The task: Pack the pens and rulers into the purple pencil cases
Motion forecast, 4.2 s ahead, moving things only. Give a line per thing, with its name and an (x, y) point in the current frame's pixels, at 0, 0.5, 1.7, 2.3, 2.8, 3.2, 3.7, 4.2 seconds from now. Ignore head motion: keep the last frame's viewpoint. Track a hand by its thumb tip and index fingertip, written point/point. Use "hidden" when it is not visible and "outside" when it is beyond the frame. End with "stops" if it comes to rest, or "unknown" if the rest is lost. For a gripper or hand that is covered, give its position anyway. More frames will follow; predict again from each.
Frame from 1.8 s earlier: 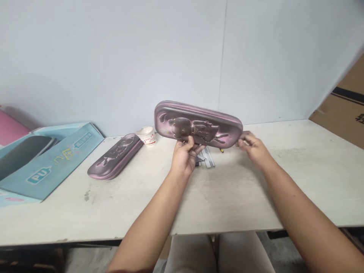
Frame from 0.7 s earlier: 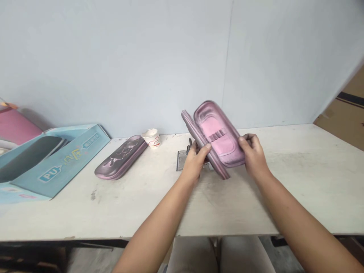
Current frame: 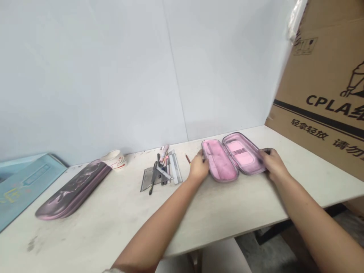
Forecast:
purple pencil case with pink lining: (233, 156) (234, 156) (242, 159) stops
thick pink and white marker: (164, 154) (164, 154) hidden (170, 180) (173, 181) (173, 188) (169, 181) (144, 179)
left hand: (211, 159)/(206, 149) (231, 174)/(225, 164) (162, 176)/(161, 172) (169, 179)/(174, 180) (170, 178)/(181, 180) (169, 175)/(180, 180) (168, 171)/(171, 184) (134, 166)/(141, 168)
right hand: (260, 149)/(261, 150) (233, 168)/(228, 163) (164, 153)/(173, 145) (170, 166)/(172, 165) unknown

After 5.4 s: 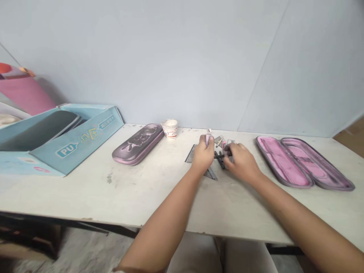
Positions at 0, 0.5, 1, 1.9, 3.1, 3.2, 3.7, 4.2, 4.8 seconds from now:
thick pink and white marker: hidden (222, 149) (232, 158) (229, 152) (227, 148) (217, 149) (207, 149) (209, 152) (209, 152)
short black pen: (220, 159) (236, 144) hidden hidden hidden hidden (218, 154) stops
right hand: (227, 156)/(226, 153) (247, 147)/(246, 146) (240, 148)/(243, 163) (252, 141)/(249, 137) (244, 150)/(230, 142) (240, 150)/(227, 148) (230, 156)/(218, 164) stops

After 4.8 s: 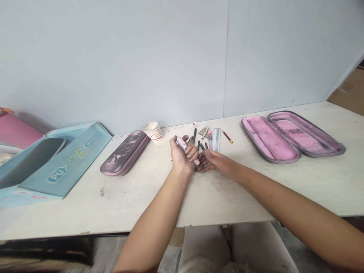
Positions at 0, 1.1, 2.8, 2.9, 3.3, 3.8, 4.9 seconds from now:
thick pink and white marker: (187, 149) (210, 143) (208, 143) (206, 142) (194, 143) (184, 149) (259, 113)
left hand: (178, 135)/(187, 139) (210, 138)/(214, 145) unknown
right hand: (204, 150)/(199, 161) (213, 140)/(207, 135) (211, 147)/(206, 143) (211, 149)/(205, 144) (211, 143)/(205, 141) (203, 153)/(197, 161) (273, 134)/(268, 139)

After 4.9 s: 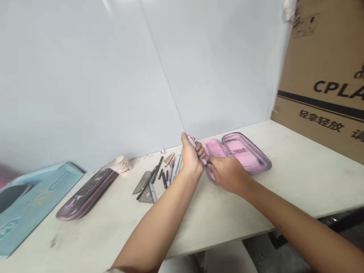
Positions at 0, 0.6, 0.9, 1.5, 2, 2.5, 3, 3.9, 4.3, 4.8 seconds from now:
thick pink and white marker: (196, 149) (241, 136) (250, 145) (248, 151) (247, 156) stops
short black pen: (164, 180) (164, 180) (164, 180) (164, 180) (163, 183) (156, 184) (237, 145) (244, 162) (248, 170) (248, 170)
left hand: (183, 133)/(193, 142) (235, 123)/(243, 130) (247, 138)/(244, 137) (152, 171)/(154, 171) (155, 185)/(158, 185) (161, 188)/(164, 183) (233, 158)/(230, 147) (180, 168)/(174, 162) (172, 174)/(174, 176) (169, 178)/(174, 185)
right hand: (211, 165)/(211, 169) (250, 151)/(249, 144) (257, 154)/(258, 152) (237, 163)/(239, 160) (163, 188)/(168, 182) (165, 193)/(169, 188) (242, 151)/(246, 151) (252, 162)/(256, 159) (193, 169)/(195, 166) (166, 173)/(170, 169)

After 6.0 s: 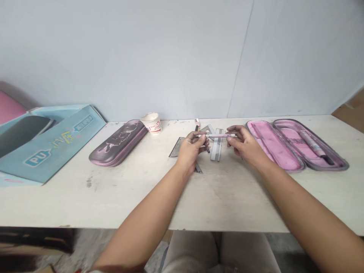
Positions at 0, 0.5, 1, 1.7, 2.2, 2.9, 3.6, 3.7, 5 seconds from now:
slim white pen with pink cap: (219, 136) (213, 135) (216, 139) (192, 135) (206, 139) (219, 144) (228, 143) (228, 143) (219, 142)
small black pen cap: (208, 149) (208, 149) (207, 148) (205, 146) (215, 140) (221, 142) (209, 132) (208, 131) hidden
left hand: (208, 136)/(206, 135) (202, 133)/(200, 137) (207, 135)/(203, 138) (192, 131)/(186, 133) (208, 142)/(211, 135) (217, 151)/(223, 145) (212, 142)/(211, 136) (211, 141)/(209, 135) (209, 146)/(211, 138)
right hand: (227, 137)/(228, 135) (236, 129)/(238, 134) (228, 137)/(227, 139) (205, 148)/(209, 147) (222, 142)/(217, 140) (227, 138)/(227, 133) (234, 142)/(238, 144) (233, 147)/(236, 146) (233, 135)/(233, 144)

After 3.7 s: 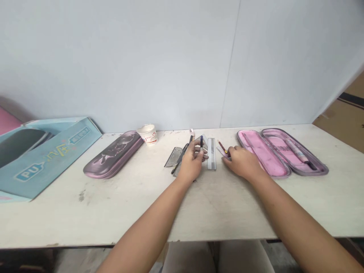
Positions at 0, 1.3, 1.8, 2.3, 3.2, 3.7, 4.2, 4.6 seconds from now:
slim white pen with pink cap: (222, 152) (213, 152) (213, 151) (212, 151) (213, 153) (214, 141) (217, 153) (226, 155)
left hand: (204, 151)/(203, 145) (203, 156)/(205, 148) (202, 156)/(205, 147) (203, 157)/(206, 147) (203, 157)/(207, 147) (211, 152)/(207, 140) (214, 160)/(210, 167) (218, 168)/(214, 172)
right hand: (226, 156)/(229, 155) (224, 145)/(225, 154) (222, 148)/(219, 147) (223, 147)/(220, 148) (222, 148)/(224, 155) (227, 140)/(228, 153) (254, 130)/(241, 140) (258, 127)/(245, 138)

